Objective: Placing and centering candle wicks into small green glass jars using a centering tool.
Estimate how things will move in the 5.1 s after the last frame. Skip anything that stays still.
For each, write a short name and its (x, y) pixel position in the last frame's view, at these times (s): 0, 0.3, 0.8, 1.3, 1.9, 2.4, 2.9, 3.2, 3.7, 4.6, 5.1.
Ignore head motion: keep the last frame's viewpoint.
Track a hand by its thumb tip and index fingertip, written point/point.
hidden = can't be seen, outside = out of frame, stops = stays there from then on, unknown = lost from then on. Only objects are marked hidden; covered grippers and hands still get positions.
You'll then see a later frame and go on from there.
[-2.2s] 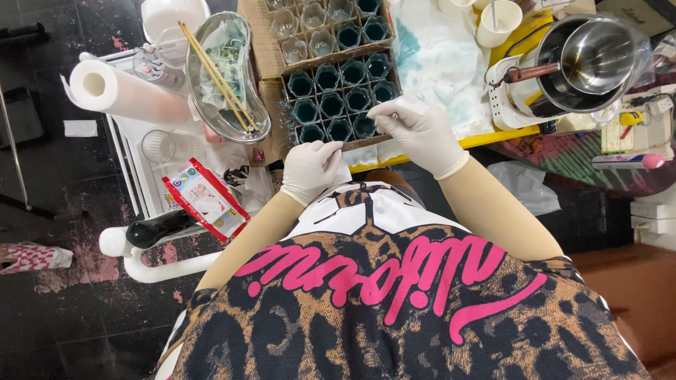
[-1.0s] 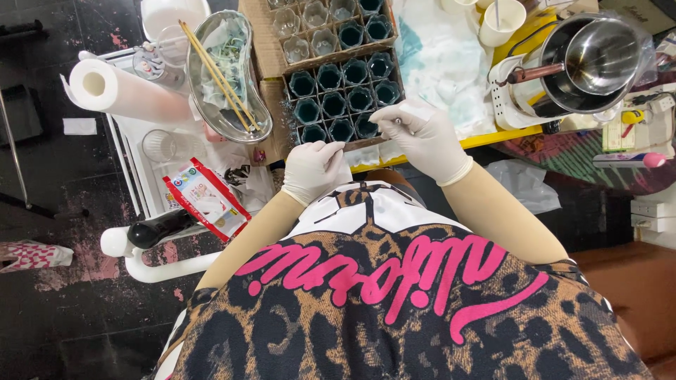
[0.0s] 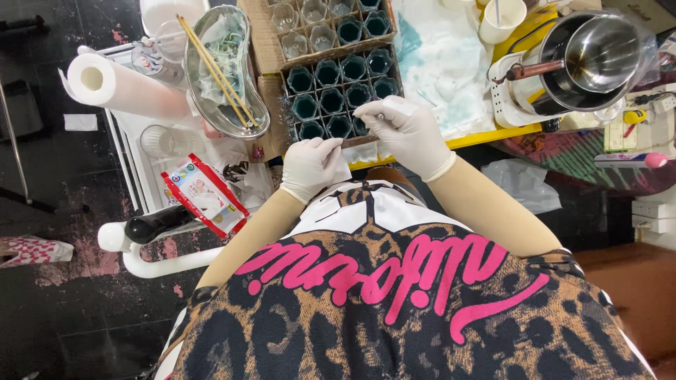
thin metal centering tool: (380, 116) (384, 105) (383, 97) (384, 102) (396, 111) (422, 130) (417, 147) (408, 148) (395, 113) (409, 85) (384, 72)
right hand: (365, 120)/(361, 114) (367, 109)/(361, 102) (368, 98)/(362, 92) (369, 102)/(365, 95) (380, 111)/(373, 103) (404, 125)/(398, 118) (399, 140)/(395, 132) (388, 143)/(384, 133) (376, 114)/(371, 103) (392, 85)/(386, 77) (369, 79)/(361, 72)

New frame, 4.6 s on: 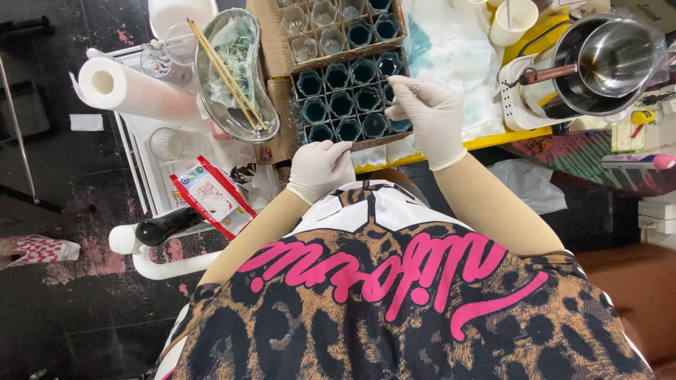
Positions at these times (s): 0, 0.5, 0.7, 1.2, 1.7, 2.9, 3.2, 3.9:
thin metal centering tool: (415, 90) (390, 77) (380, 78) (398, 79) (408, 94) (366, 129) (359, 136) (382, 107)
small white paper piece: (349, 173) (348, 173) (348, 173) (347, 173) (342, 176) (307, 177) (309, 177) (318, 174)
left hand: (348, 153)/(349, 148) (347, 153)/(350, 148) (347, 154)/(349, 147) (345, 153)/(347, 148) (342, 152)/(343, 147) (311, 147)/(309, 149) (313, 149)/(311, 150) (319, 147)/(313, 150)
right hand: (399, 89)/(392, 81) (375, 84)/(368, 76) (367, 85)/(358, 79) (383, 82)/(373, 75) (395, 100)/(384, 91) (352, 134)/(345, 126) (348, 144)/(338, 135) (368, 112)/(360, 103)

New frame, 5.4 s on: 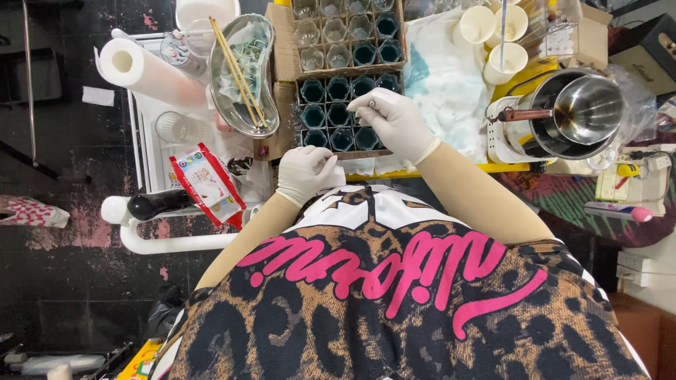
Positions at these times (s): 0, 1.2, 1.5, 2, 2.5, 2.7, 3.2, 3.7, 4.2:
thin metal centering tool: (372, 103) (378, 101) (383, 97) (370, 110) (375, 119) (367, 129) (360, 130) (355, 123) (354, 130)
right hand: (360, 109)/(352, 109) (364, 107)/(358, 107) (370, 101)/(362, 101) (358, 116)/(351, 110) (362, 125)/(355, 114) (354, 136)/(348, 124) (348, 136)/(342, 126) (342, 129)/(337, 119) (341, 136)/(336, 126)

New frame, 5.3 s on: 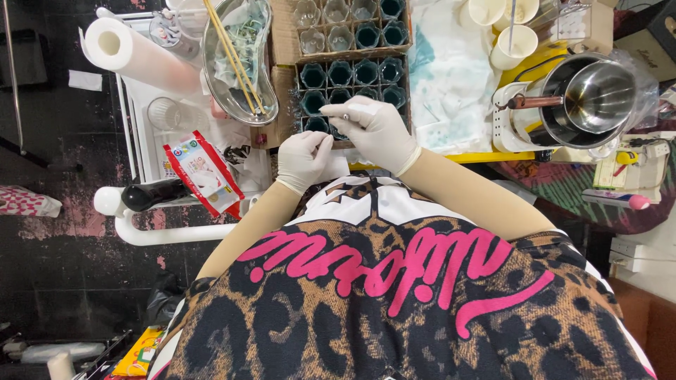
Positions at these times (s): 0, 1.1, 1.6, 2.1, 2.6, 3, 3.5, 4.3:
thin metal centering tool: (345, 116) (346, 143) (341, 116) (337, 87) (350, 85) (367, 87) (375, 96) (339, 98)
left hand: (330, 139)/(329, 141) (323, 137)/(327, 139) (324, 136)/(328, 141) (324, 137)/(327, 141) (325, 138)/(328, 142) (324, 140)/(327, 145) (321, 146)/(325, 150) (326, 154)/(325, 154)
right hand: (333, 124)/(325, 111) (341, 153)/(330, 145) (351, 127)/(340, 119) (330, 99)/(324, 93) (343, 95)/(339, 93) (354, 96)/(350, 96) (362, 105)/(358, 104) (327, 108)/(323, 104)

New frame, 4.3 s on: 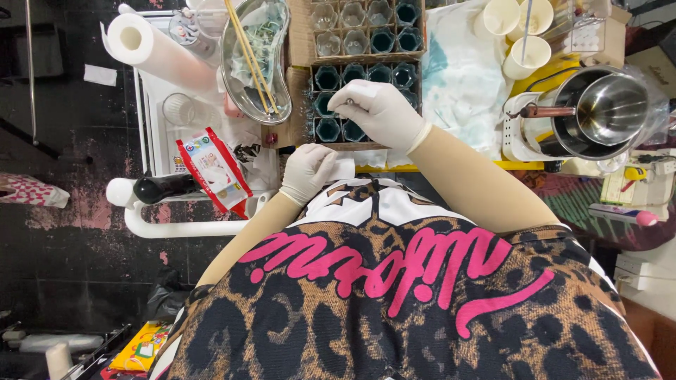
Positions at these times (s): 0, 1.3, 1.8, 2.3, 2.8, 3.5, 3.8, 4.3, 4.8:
thin metal centering tool: (350, 101) (316, 131) (326, 128) (335, 126) (343, 109) (356, 106) (351, 113) (348, 117) (339, 125)
right hand: (338, 110)/(334, 106) (308, 140)/(305, 135) (323, 152)/(320, 150) (327, 136)/(322, 132) (333, 117)/(328, 113) (341, 113)/(334, 108) (337, 121)/(331, 116) (335, 124)/(329, 121) (328, 132)/(322, 127)

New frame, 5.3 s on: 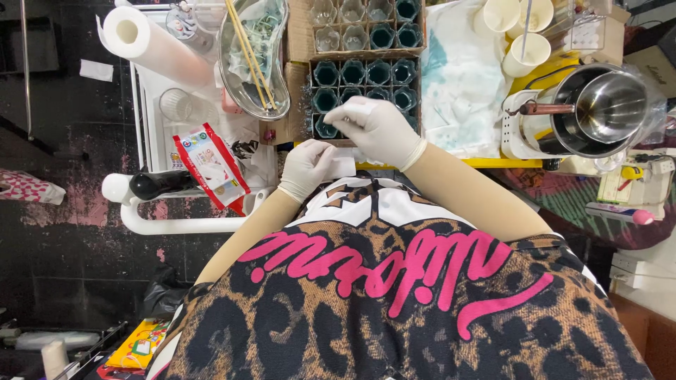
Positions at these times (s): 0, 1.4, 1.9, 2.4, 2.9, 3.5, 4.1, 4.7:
thin metal centering tool: (346, 119) (415, 117) (381, 130) (373, 128) (381, 124) (396, 122) (414, 132) (427, 135)
right hand: (335, 125)/(329, 120) (397, 120)/(390, 111) (368, 134)/(361, 128) (360, 131)/(355, 127) (367, 131)/(363, 124) (381, 123)/(376, 120) (397, 132)/(393, 127) (411, 137)/(405, 132)

